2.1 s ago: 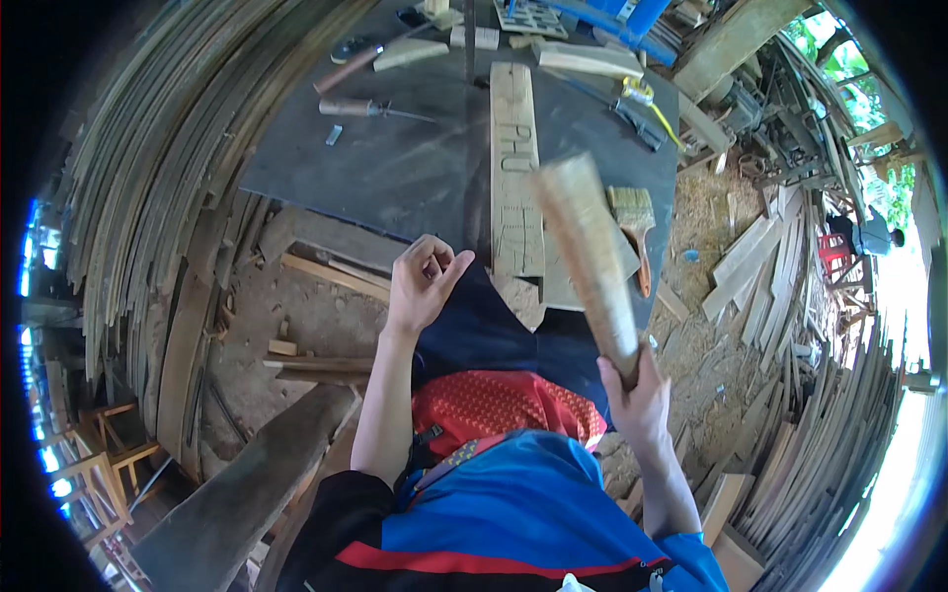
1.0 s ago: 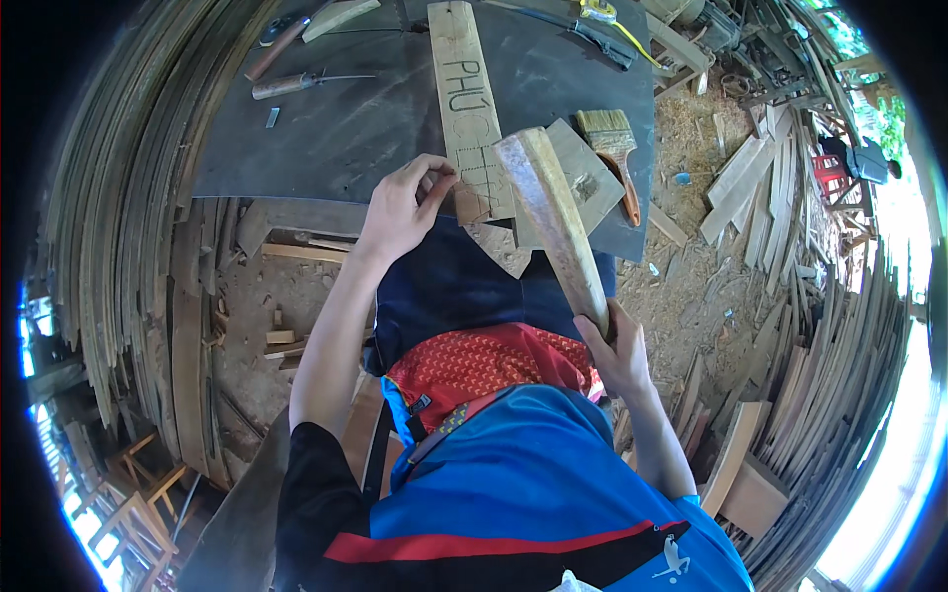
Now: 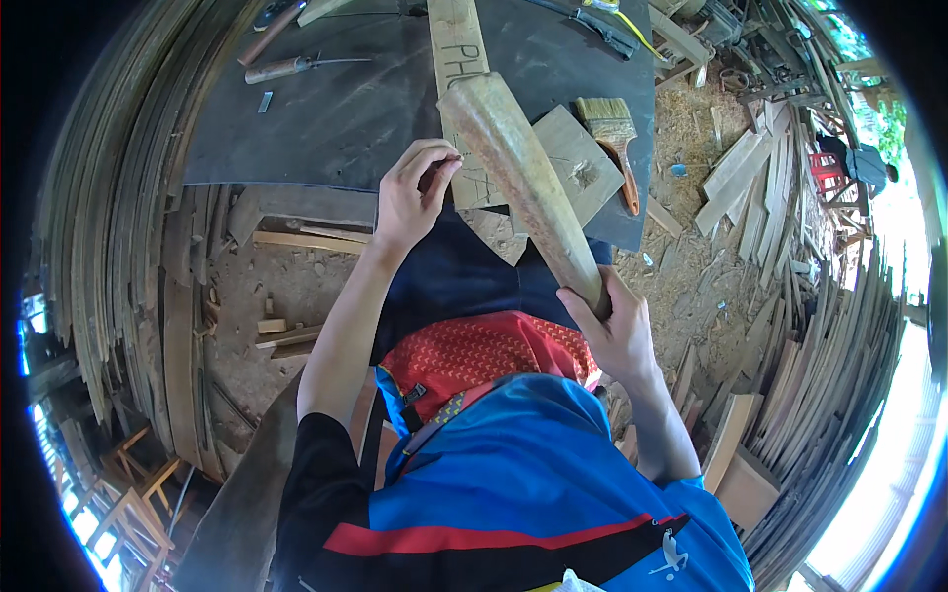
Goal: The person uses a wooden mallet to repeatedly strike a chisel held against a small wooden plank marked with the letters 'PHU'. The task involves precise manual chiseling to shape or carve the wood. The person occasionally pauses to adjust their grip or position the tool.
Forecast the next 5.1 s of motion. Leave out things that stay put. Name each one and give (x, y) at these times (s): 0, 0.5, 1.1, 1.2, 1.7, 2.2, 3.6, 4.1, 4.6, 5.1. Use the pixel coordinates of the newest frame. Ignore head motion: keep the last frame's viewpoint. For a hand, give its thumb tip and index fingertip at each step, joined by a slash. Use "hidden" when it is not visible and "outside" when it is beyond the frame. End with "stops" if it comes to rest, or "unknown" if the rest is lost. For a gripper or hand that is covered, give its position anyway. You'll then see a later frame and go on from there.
wooden mallet: (527, 189) (546, 181) (516, 221) (529, 203) (576, 177) (516, 202) (522, 198) (591, 191) (581, 194) (579, 199)
left hand: (455, 160)/(452, 154) (450, 162)/(452, 156) (455, 164)/(450, 159) (455, 164)/(449, 157) (412, 181)/(415, 173) (471, 220)/(461, 232) (451, 205)/(451, 222) (393, 177)/(397, 179) (372, 148)/(372, 134) (362, 146)/(357, 142)
right hand: (562, 297)/(581, 277) (566, 289)/(583, 277) (557, 304)/(582, 281) (560, 301)/(588, 277) (588, 299)/(615, 280) (557, 288)/(585, 273) (558, 282)/(584, 269) (597, 269)/(604, 282) (592, 276)/(601, 282) (591, 277)/(598, 282)

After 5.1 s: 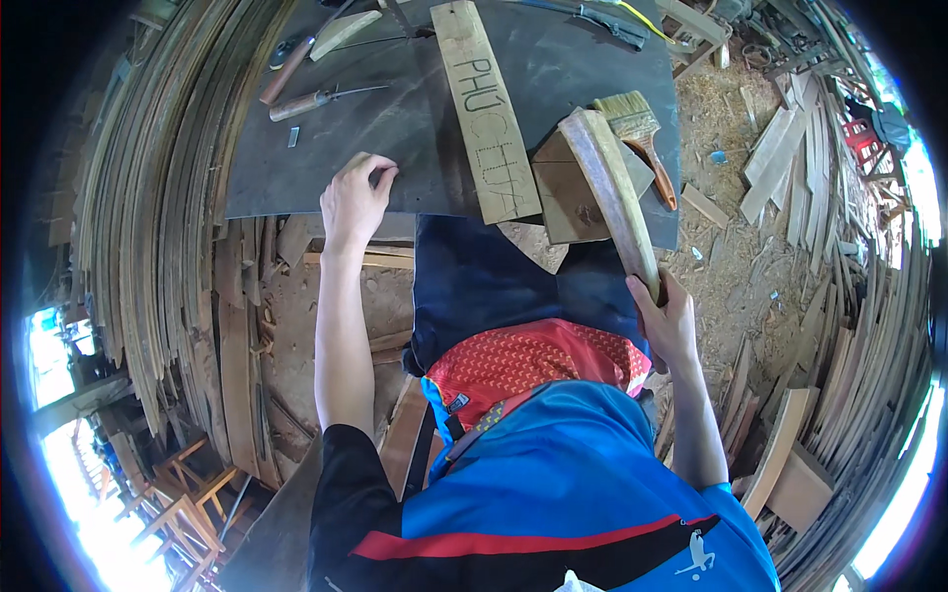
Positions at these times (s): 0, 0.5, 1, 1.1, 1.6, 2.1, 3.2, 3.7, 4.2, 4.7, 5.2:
wooden mallet: (612, 200) (614, 197) (612, 199) (610, 200) (610, 200) (610, 201) (609, 201) (574, 214) (579, 218) (595, 212) (593, 193)
left hand: (393, 168)/(388, 165) (473, 164)/(467, 145) (472, 171)/(470, 158) (473, 172)/(473, 160) (476, 174)/(478, 165) (475, 176)/(477, 165) (476, 176)/(453, 149) (481, 184)/(436, 145) (492, 185)/(458, 155) (496, 184)/(458, 151) (506, 215)/(488, 225)
right hand: (630, 279)/(639, 282) (628, 277)/(638, 279) (626, 278)/(637, 278) (626, 278)/(638, 277) (625, 278)/(637, 272) (625, 279)/(638, 276) (624, 279)/(637, 279) (618, 309)/(641, 284) (608, 312)/(633, 287) (627, 301)/(651, 293) (618, 302)/(645, 282)

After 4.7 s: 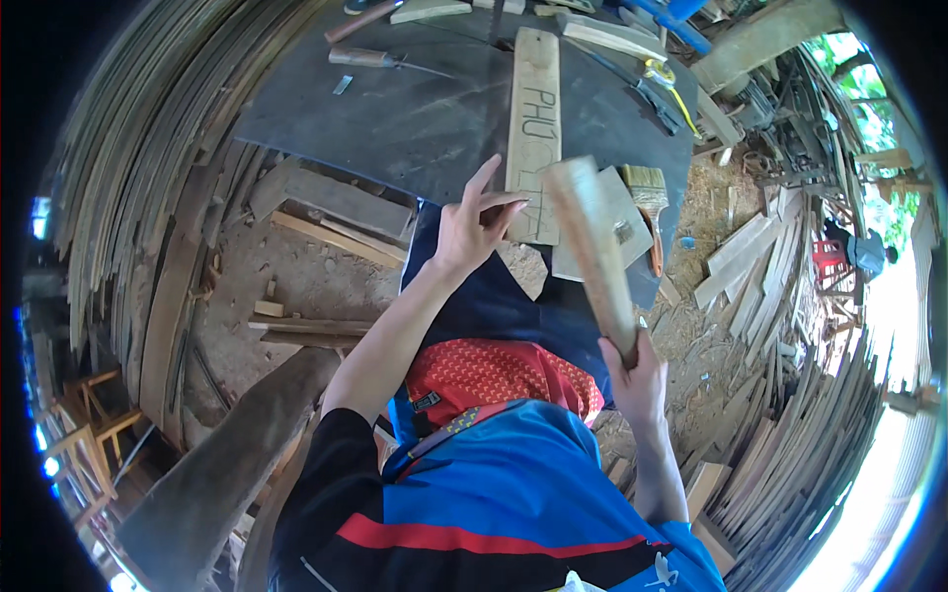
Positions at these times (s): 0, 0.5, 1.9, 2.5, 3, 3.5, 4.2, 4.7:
wooden mallet: (594, 256) (601, 239) (595, 252) (592, 244) (580, 249) (567, 251) (622, 242) (571, 249)
left hand: (515, 204)/(496, 162) (514, 235)/(491, 239) (510, 576)/(534, 549) (494, 209)/(478, 182) (514, 241)/(502, 194) (515, 237)/(501, 187) (529, 235)/(511, 186) (527, 235)/(509, 187)
right hand: (603, 340)/(623, 338) (599, 338)/(624, 326) (600, 332)/(605, 339) (594, 322)/(606, 324) (590, 329)/(609, 322) (586, 326)/(609, 320) (618, 318)/(636, 315) (593, 323)/(618, 314)

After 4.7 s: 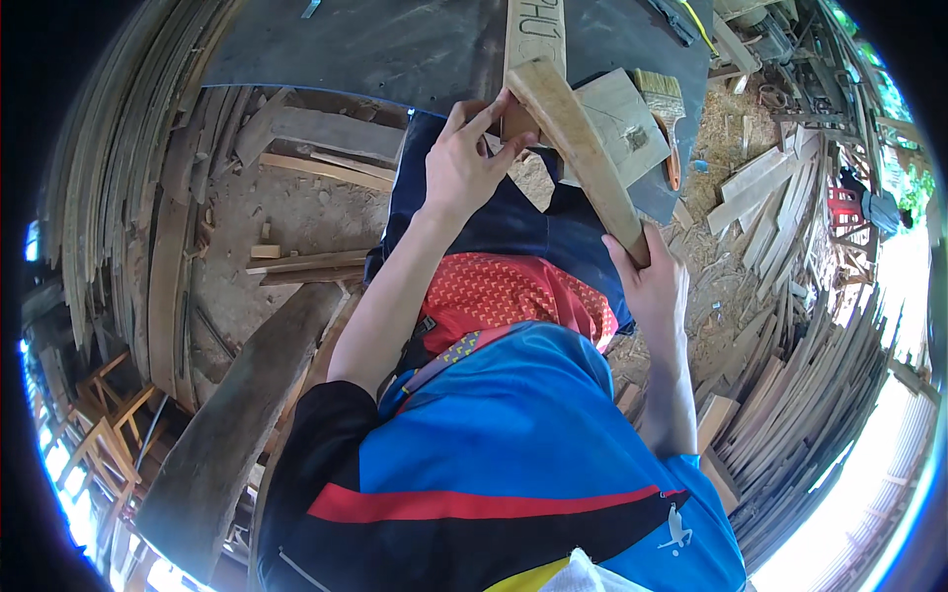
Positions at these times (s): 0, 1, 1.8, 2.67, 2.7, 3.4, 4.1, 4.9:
wooden mallet: (582, 158) (624, 205) (640, 190) (614, 187) (613, 186) (599, 151) (600, 154) (615, 143)
left hand: (532, 142)/(510, 90) (538, 140)/(514, 89) (516, 110)/(518, 88) (517, 93)/(522, 63) (518, 92)/(523, 64) (516, 99)/(499, 41) (510, 96)/(492, 20) (510, 98)/(478, 25)
right hand: (607, 240)/(634, 232) (639, 289)/(659, 273) (645, 274)/(655, 281) (621, 268)/(633, 262) (621, 268)/(632, 263) (617, 257)/(636, 244) (611, 254)/(630, 246) (615, 255)/(642, 243)

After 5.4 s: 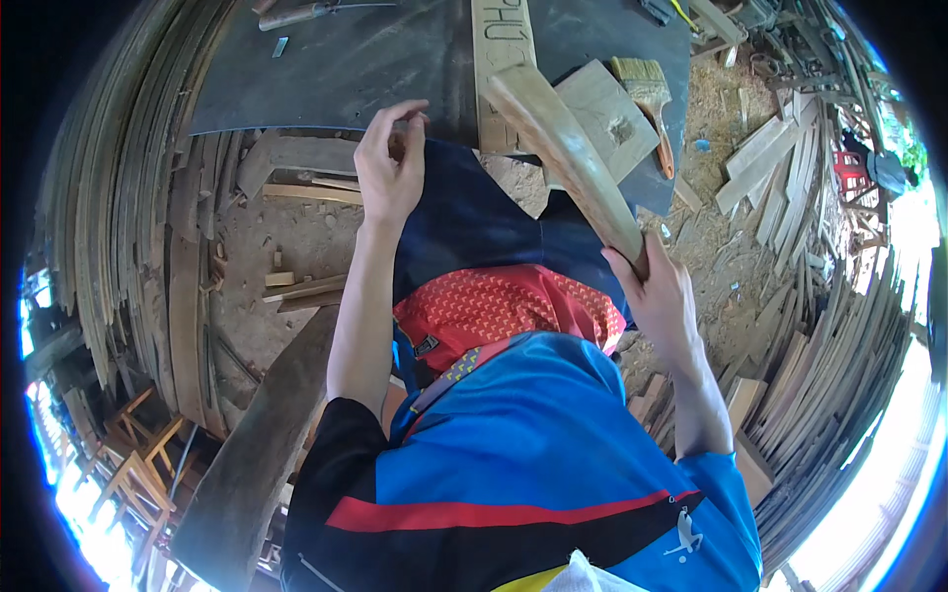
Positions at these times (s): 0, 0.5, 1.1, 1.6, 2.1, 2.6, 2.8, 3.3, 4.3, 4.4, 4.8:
wooden mallet: (567, 160) (656, 174) (606, 173) (618, 135) (581, 148) (599, 157) (611, 159) (601, 168) (601, 170) (601, 169) (593, 165)
left hand: (416, 118)/(423, 102) (505, 117)/(507, 102) (491, 126)/(480, 87) (495, 157)/(475, 103) (496, 157)/(472, 107) (496, 156)/(476, 108) (490, 136)/(489, 108) (488, 97)/(489, 92) (491, 102)/(492, 96) (494, 103)/(493, 98) (496, 110)/(491, 102)
right hand: (610, 255)/(637, 242) (656, 257)/(648, 263) (618, 268)/(626, 259) (637, 227)/(658, 211) (613, 236)/(639, 209) (618, 244)/(640, 224) (623, 247)/(640, 235) (612, 255)/(629, 240) (612, 257)/(629, 240) (612, 257)/(629, 240) (609, 269)/(637, 240)

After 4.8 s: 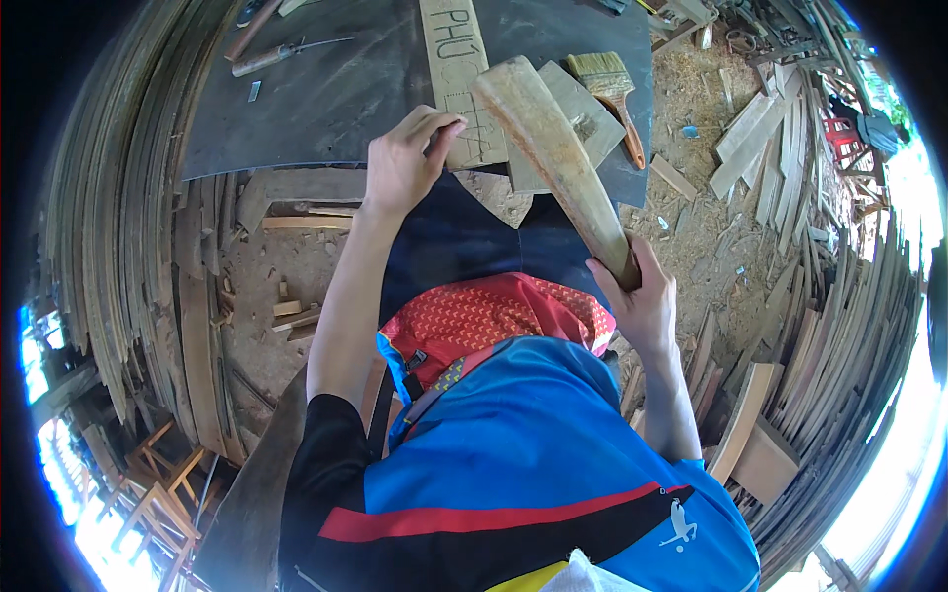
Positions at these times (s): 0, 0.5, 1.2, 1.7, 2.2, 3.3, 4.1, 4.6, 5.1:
wooden mallet: (560, 166) (545, 169) (551, 143) (534, 161) (575, 152) (557, 171) (557, 172) (531, 174) (549, 149)
left hand: (459, 126)/(454, 120) (456, 132)/(455, 127) (433, 136)/(421, 116) (426, 150)/(422, 143) (453, 139)/(451, 126) (456, 117)/(454, 115) (460, 122)/(460, 116) stops
right hand: (589, 267)/(615, 235) (578, 272)/(607, 240) (586, 256)/(619, 228) (579, 247)/(607, 225) (604, 244)/(617, 237) (585, 255)/(602, 244) (585, 255)/(602, 246) (580, 258)/(607, 225) (591, 259)/(621, 224)

